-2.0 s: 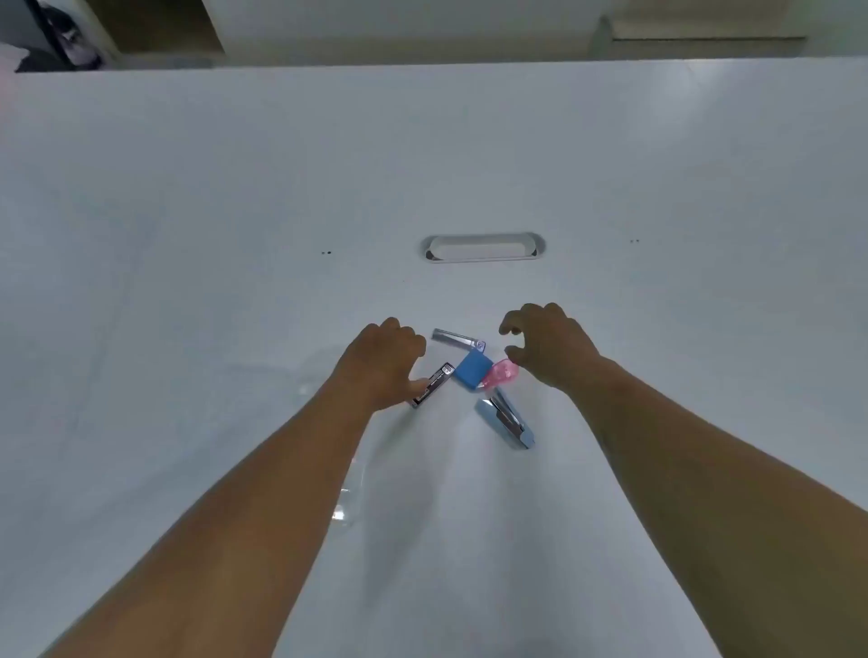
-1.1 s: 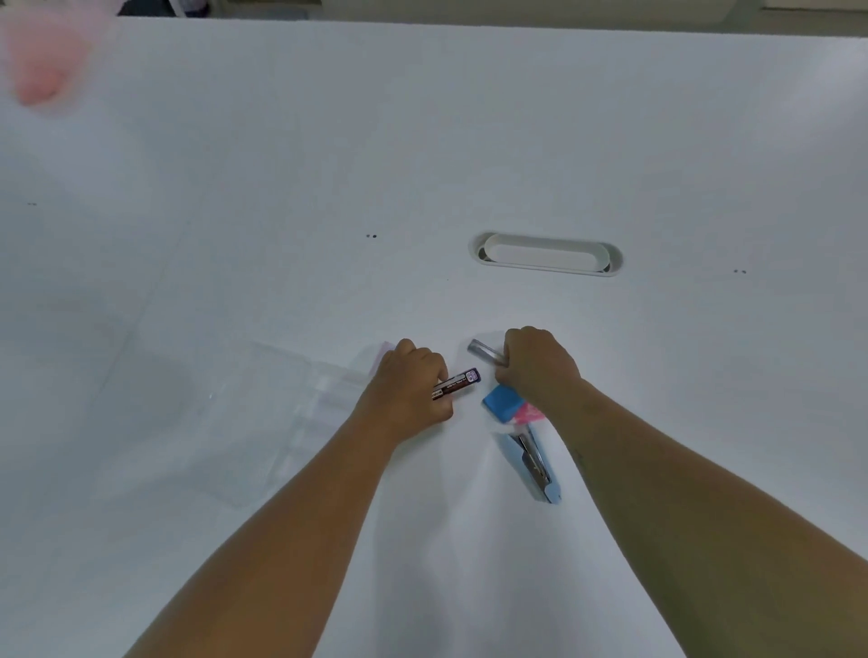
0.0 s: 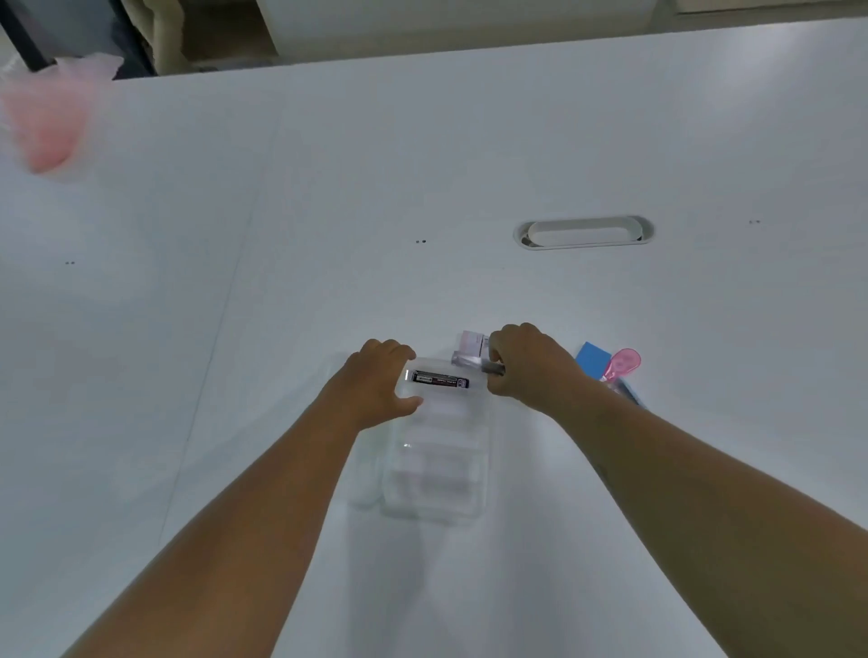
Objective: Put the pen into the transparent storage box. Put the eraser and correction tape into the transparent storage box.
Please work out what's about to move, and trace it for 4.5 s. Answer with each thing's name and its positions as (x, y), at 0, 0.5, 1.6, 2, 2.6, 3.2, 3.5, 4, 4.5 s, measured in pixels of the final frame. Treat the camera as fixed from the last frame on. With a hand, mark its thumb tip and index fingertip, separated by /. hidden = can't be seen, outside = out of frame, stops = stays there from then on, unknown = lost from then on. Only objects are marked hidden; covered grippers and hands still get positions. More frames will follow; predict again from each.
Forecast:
silver pen-like case with purple cap: (479, 362) (455, 383) (463, 385) stops
pale lilac eraser: (471, 343) (471, 343) (475, 346) (437, 338) (399, 407) (425, 403) stops
green and white eraser: (492, 356) (492, 356) (527, 363) (505, 358) (468, 411) stops
left hand: (423, 398)/(414, 356) (423, 385)/(409, 362) (474, 360)/(474, 326) (457, 353)/(432, 328) (423, 411)/(390, 401) (445, 391)/(403, 390) (477, 383)/(450, 361) (592, 374)/(571, 349) (603, 373)/(583, 356)
right hand: (497, 373)/(503, 365) (475, 363)/(479, 349) (546, 358)/(542, 349) (516, 369)/(523, 353) (472, 421)/(479, 399) (526, 422)/(536, 395) (582, 407)/(587, 387) (651, 373)/(626, 343) (645, 369)/(639, 355)

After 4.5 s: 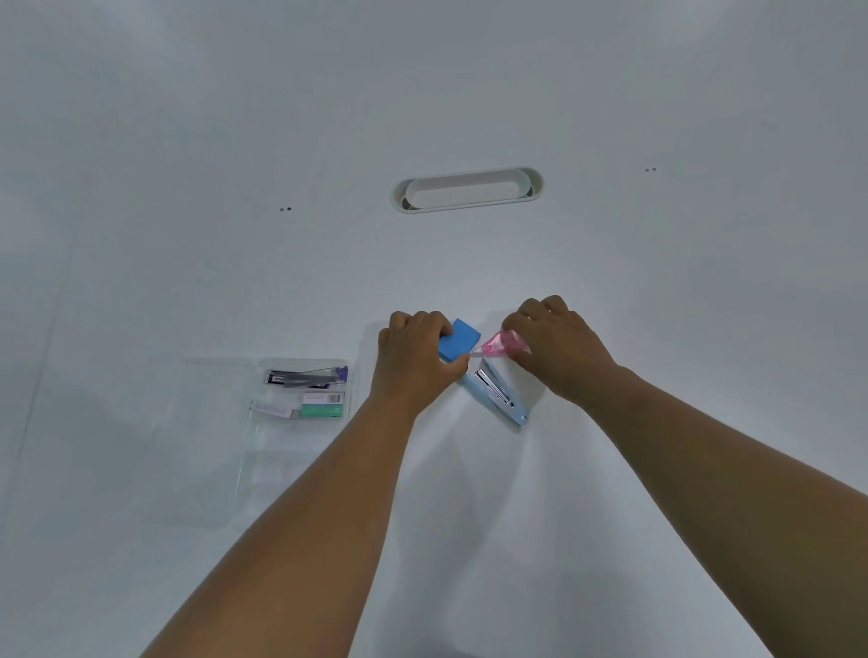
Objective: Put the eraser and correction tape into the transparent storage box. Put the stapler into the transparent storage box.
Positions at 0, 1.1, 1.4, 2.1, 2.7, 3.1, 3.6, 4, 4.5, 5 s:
small blue and white box: (458, 339) (249, 407) (266, 434) (306, 450) (391, 402) (397, 388) stops
pink correction tape: (502, 345) (308, 433) (282, 452) (372, 393) stops
light blue stapler: (495, 393) (495, 393) (495, 393) (495, 393) (499, 387) (467, 377) (395, 450) (387, 452) (381, 452) (359, 424)
transparent storage box with hinged lid: (296, 437) (296, 437) (296, 437) (296, 437) (385, 389) (386, 382) (386, 382) (386, 382) (394, 380) (412, 379)
left hand: (467, 352)/(449, 334) (230, 439)/(216, 412) (240, 478)/(232, 446) (297, 485)/(299, 447) (396, 428)/(386, 412) (364, 435)/(335, 382) (313, 426)/(293, 385) (309, 420)/(292, 380) (315, 399)/(303, 362) (347, 375)/(335, 333)
right hand: (513, 344)/(511, 328) (316, 442)/(324, 413) (296, 459)/(309, 418) (432, 415)/(450, 388) (514, 399)/(524, 394) (479, 387)/(483, 371) (418, 440)/(408, 415) (420, 446)/(405, 412) (416, 475)/(418, 409) (408, 463)/(417, 408)

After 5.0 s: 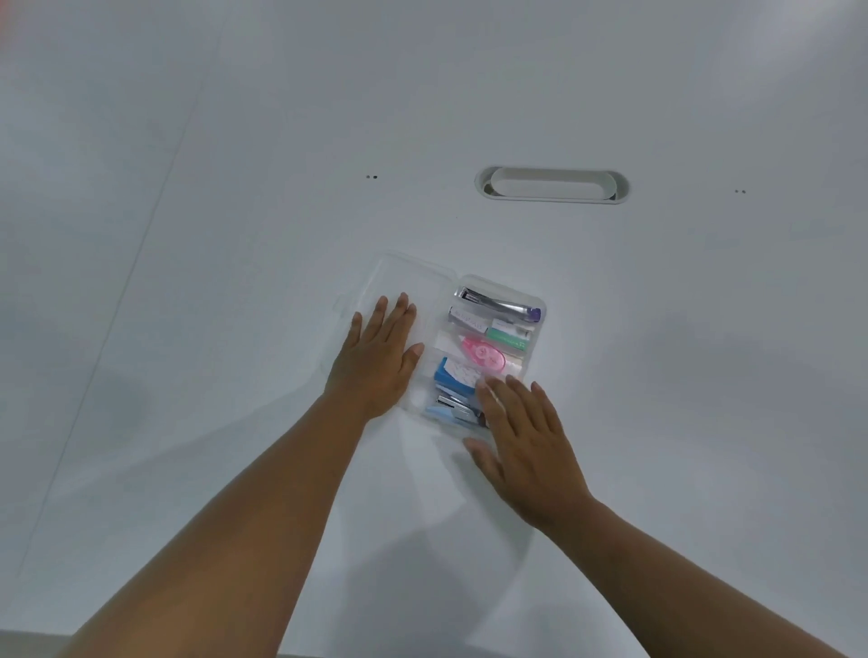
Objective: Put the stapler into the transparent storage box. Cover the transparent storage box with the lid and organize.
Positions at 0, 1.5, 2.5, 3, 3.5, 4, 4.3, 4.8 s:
transparent storage box with hinged lid: (477, 358) (487, 371) (483, 371) (487, 368) (490, 382) (491, 357) (503, 329) (546, 245)
left hand: (416, 344)/(409, 302) (457, 315)/(454, 287) (410, 241)/(423, 259) (412, 216)/(422, 230) (423, 347)/(422, 334) (425, 406)/(435, 389) (435, 377)/(447, 358) (491, 282)/(496, 266)
right hand: (470, 436)/(483, 386) (509, 375)/(529, 325) (573, 264)/(566, 276) (581, 222)/(569, 243) (568, 359)/(553, 335) (555, 423)/(539, 403) (564, 389)/(551, 374) (603, 290)/(593, 277)

